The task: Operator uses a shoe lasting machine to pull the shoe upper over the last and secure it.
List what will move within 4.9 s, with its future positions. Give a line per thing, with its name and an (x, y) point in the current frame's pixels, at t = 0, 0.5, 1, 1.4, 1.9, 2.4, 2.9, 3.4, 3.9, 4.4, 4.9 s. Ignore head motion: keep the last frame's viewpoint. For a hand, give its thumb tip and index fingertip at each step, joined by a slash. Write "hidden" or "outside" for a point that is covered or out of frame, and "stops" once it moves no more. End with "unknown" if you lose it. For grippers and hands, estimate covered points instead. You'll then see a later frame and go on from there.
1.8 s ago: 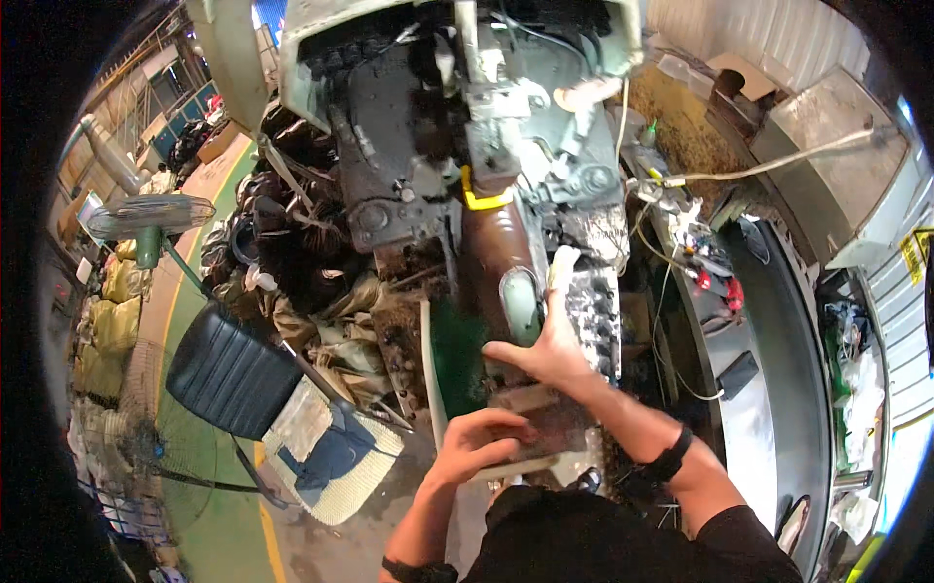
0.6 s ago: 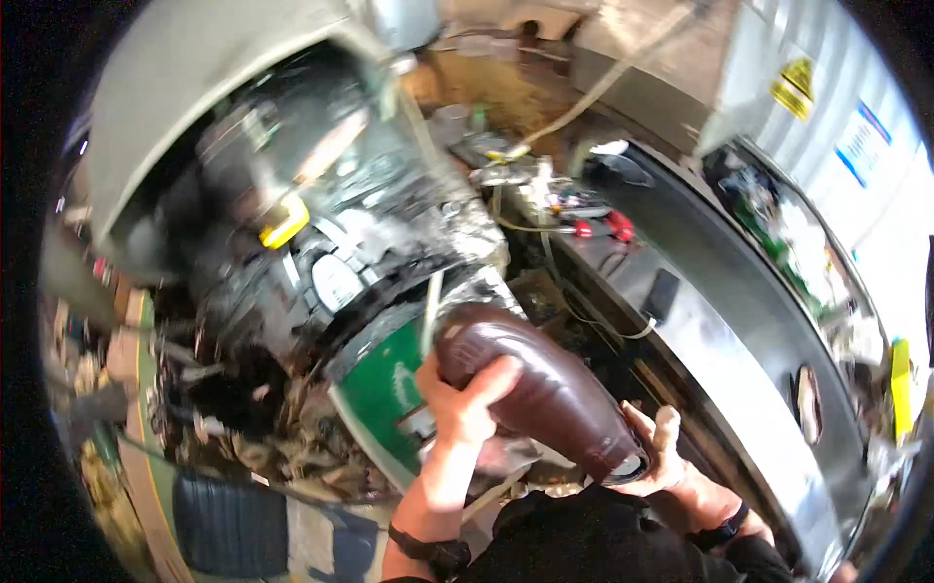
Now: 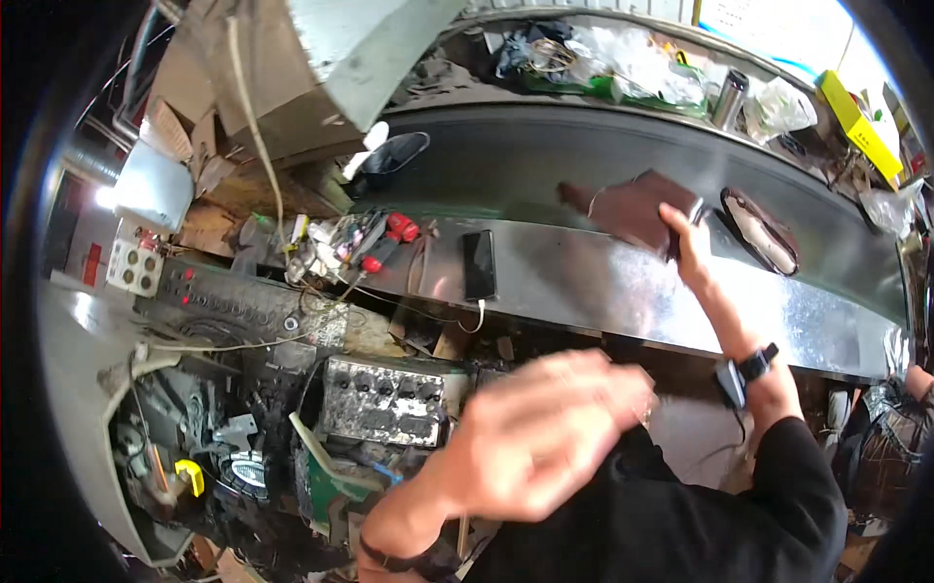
brown leather shoe on a last: (636, 211) (689, 204) (689, 204) (689, 204) (689, 204) (689, 204) (689, 204) (689, 204) (689, 204) (689, 204) hidden
black leather shoe upper: (393, 154) (393, 154) (393, 154) (459, 188) (508, 182) (621, 225) (665, 261) (653, 271) (618, 291) (618, 291) hidden
green plastic shoe last: (365, 149) (365, 149) hidden hidden hidden (465, 157) (598, 277) (591, 282) stops
left hand: (604, 425)/(622, 395) (616, 338)/(610, 319) (426, 200)/(415, 180) (457, 161)/(459, 162) (397, 182)/(381, 171) (453, 185)/(462, 159) (609, 350)/(627, 348) (525, 333)/(520, 330) (337, 547)/(336, 547) (360, 529)/(357, 532) (363, 529)/(362, 534)
right hand: (670, 210)/(672, 200) (685, 220)/(716, 202) (626, 314)/(628, 291) (570, 228)/(598, 197) (535, 205)/(580, 218) (655, 251)/(668, 250) (703, 299)/(689, 294) (664, 323)/(665, 308) (445, 382)/(444, 371) (347, 407)/(331, 406) (332, 415)/(337, 409)

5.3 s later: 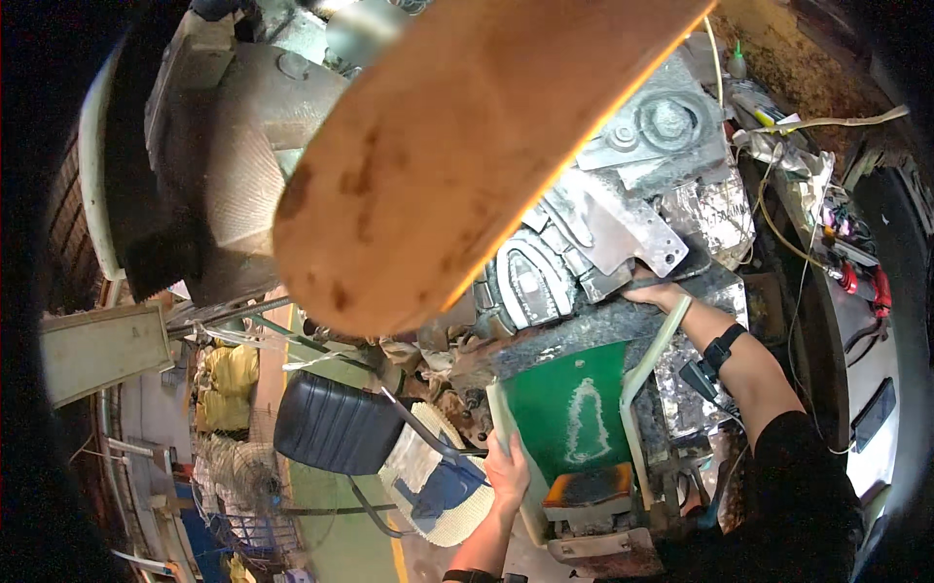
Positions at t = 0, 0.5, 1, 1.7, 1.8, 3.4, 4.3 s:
left hand: (514, 435)/(503, 430) (516, 436)/(504, 431) (515, 438)/(503, 431) (516, 437)/(505, 430) (516, 437)/(505, 430) (510, 444)/(499, 440) (550, 375)/(541, 326)
right hand: (615, 289)/(614, 284) (598, 287)/(595, 280) (603, 290)/(598, 280) (618, 294)/(609, 283) (619, 294)/(610, 283) (639, 311)/(628, 304) unknown

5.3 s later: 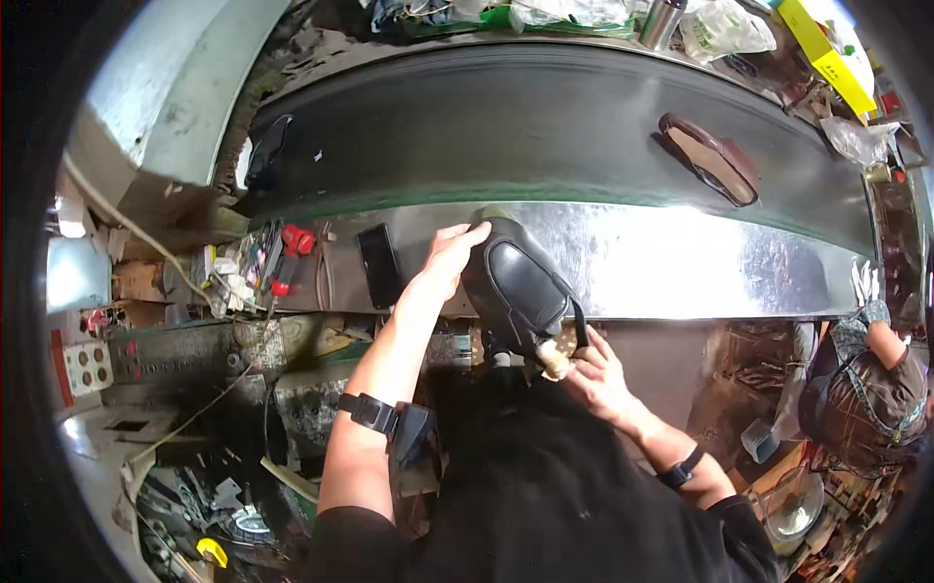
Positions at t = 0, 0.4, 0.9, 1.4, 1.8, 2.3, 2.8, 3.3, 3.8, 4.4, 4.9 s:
black leather shoe upper: (518, 286) (519, 266) (506, 291) (338, 450) (289, 559) (267, 544) (261, 536) (264, 527) stops
green plastic shoe last: (543, 347) (534, 300) (538, 333) (356, 532) outside outside (280, 575) (286, 564) (287, 559) stops
left hand: (486, 224)/(490, 230) (486, 198)/(479, 207) (482, 236)/(467, 238) (286, 387)/(291, 382) (279, 574)/(277, 557) (285, 558)/(282, 547) (283, 548)/(279, 534) (288, 536)/(283, 524) (285, 536)/(293, 532) (296, 536)/(299, 529) (365, 534)/(360, 537)
right hand: (568, 378)/(562, 371) (522, 345)/(565, 289) (537, 364)/(563, 303) (369, 405)/(359, 373) (297, 524)/(301, 524) (275, 515)/(271, 500) (270, 514)/(262, 492) (271, 507)/(261, 484) (268, 505)/(262, 472) (267, 498)/(271, 478) (305, 404)/(301, 367)

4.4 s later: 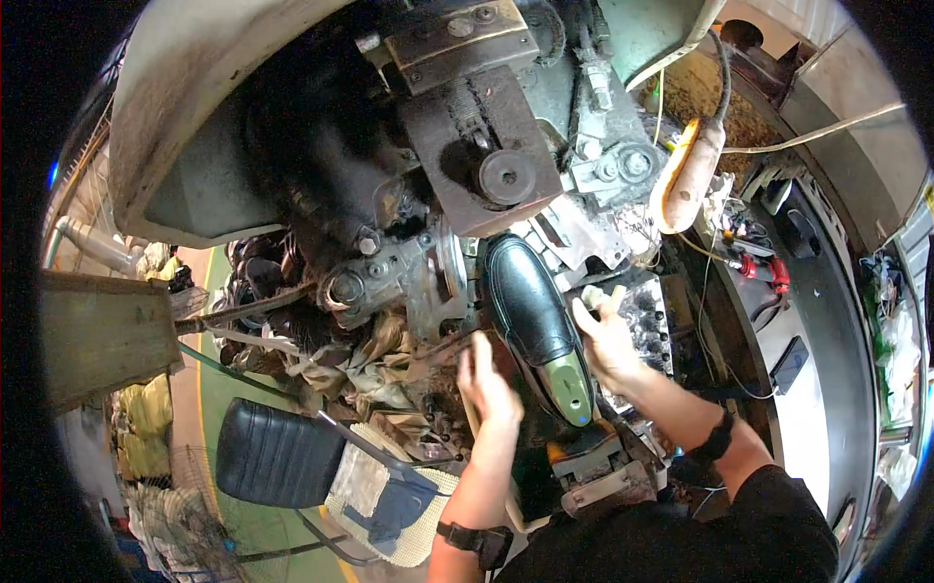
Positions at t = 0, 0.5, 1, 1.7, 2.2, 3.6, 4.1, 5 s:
left hand: (476, 339)/(479, 336) (453, 408)/(436, 398) (434, 445)/(433, 447) (442, 426)/(418, 425) (477, 437)/(447, 419) (466, 412)/(440, 394) (470, 414)/(446, 395) (477, 428)/(458, 416)
right hand: (581, 303)/(582, 294) (656, 318)/(674, 299) (723, 382)/(728, 383) (751, 436)/(758, 429) (793, 452)/(809, 446) (788, 455)/(805, 444) (790, 451)/(806, 442) (679, 424)/(707, 370)

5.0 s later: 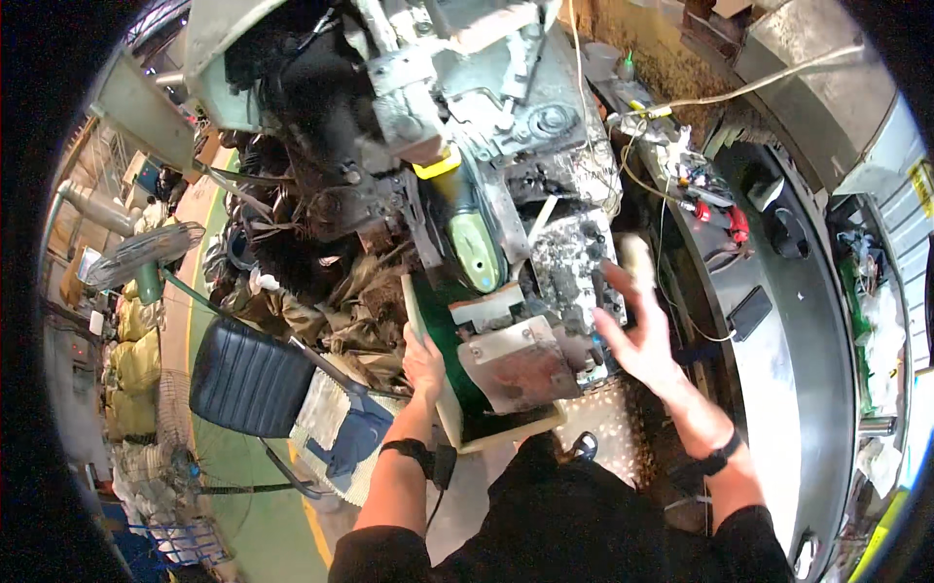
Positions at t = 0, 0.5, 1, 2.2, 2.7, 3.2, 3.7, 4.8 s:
black leather shoe upper: (455, 207) (472, 189) (538, 313) (830, 408) (818, 399) (801, 479) (809, 495) (809, 495)
green plastic shoe last: (476, 251) (480, 235) (580, 400) (839, 479) (835, 445) (800, 485) (816, 485) (816, 485)
black leather shoe upper: (785, 233) (785, 233) (785, 233) (785, 233) (785, 233) (785, 233) (785, 233) (816, 417)
green plastic shoe last: (765, 194) (765, 194) (765, 194) (765, 194) (765, 194) (765, 194) (765, 194) (833, 332)
left hand: (426, 335)/(410, 323) (435, 330)/(419, 317) (537, 292)/(509, 225) (871, 397)/(877, 368) (847, 364)/(844, 355) (747, 342)/(746, 338) (814, 345)/(828, 320) (788, 348)/(801, 353)
right hand: (602, 315)/(627, 259) (470, 267)/(508, 185) (571, 411)/(615, 327) (797, 487)/(832, 469) (823, 456)/(829, 444) (820, 506)/(816, 508) (802, 406)/(794, 401) (783, 472)/(782, 456)

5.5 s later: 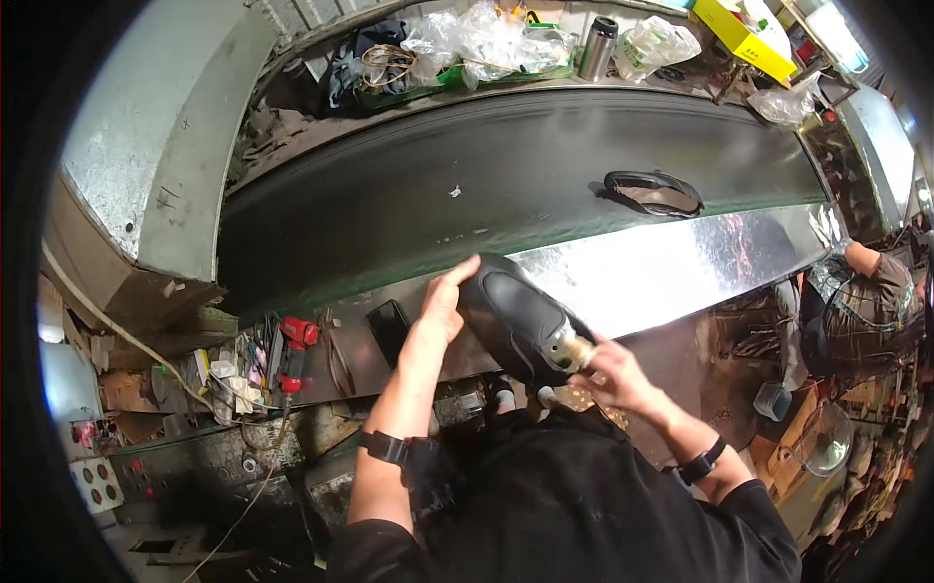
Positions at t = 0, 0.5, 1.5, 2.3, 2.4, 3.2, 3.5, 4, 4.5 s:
black leather shoe upper: (518, 313) (517, 305) (509, 364) outside outside outside outside (338, 582) (341, 581)
green plastic shoe last: (559, 347) (550, 342) (573, 413) outside outside outside outside outside outside
left hand: (474, 255)/(488, 263) (478, 252)/(469, 260) (470, 323)/(454, 329) outside outside outside outside outside outside
right hand: (581, 373)/(580, 360) (540, 373)/(570, 316) (539, 345)/(535, 324) outside outside outside outside outside outside

